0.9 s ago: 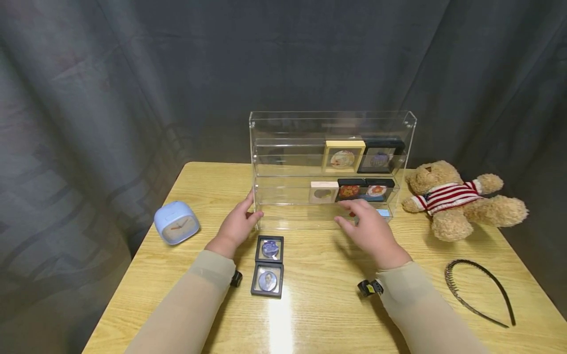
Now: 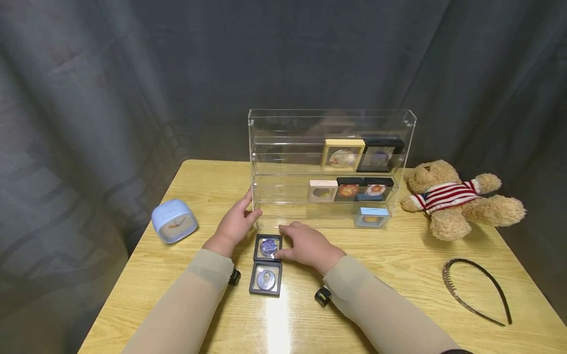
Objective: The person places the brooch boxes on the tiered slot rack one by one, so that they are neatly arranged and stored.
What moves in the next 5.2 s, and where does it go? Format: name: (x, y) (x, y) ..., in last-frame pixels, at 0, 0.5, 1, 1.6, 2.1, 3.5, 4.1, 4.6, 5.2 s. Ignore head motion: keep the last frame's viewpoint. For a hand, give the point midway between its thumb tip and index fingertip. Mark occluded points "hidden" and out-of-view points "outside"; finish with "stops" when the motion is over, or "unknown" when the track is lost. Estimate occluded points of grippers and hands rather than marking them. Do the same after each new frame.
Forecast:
black square brooch box with dark blue badge: (268, 247) (273, 247) (283, 246) (306, 224) (334, 203) (345, 216) stops
right hand: (279, 243) (281, 250) (291, 246) (315, 220) (345, 198) (362, 211) (359, 209) (326, 215) (287, 251)

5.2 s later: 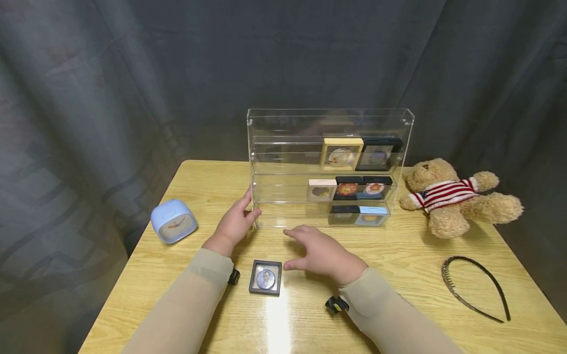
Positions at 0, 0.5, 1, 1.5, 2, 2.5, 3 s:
black square brooch box with portrait badge: (266, 277) (265, 277) (270, 276) (280, 268) (301, 240) (314, 205) (320, 204)
right hand: (287, 251) (274, 276) (277, 279) (286, 262) (304, 234) (322, 201) (329, 201)

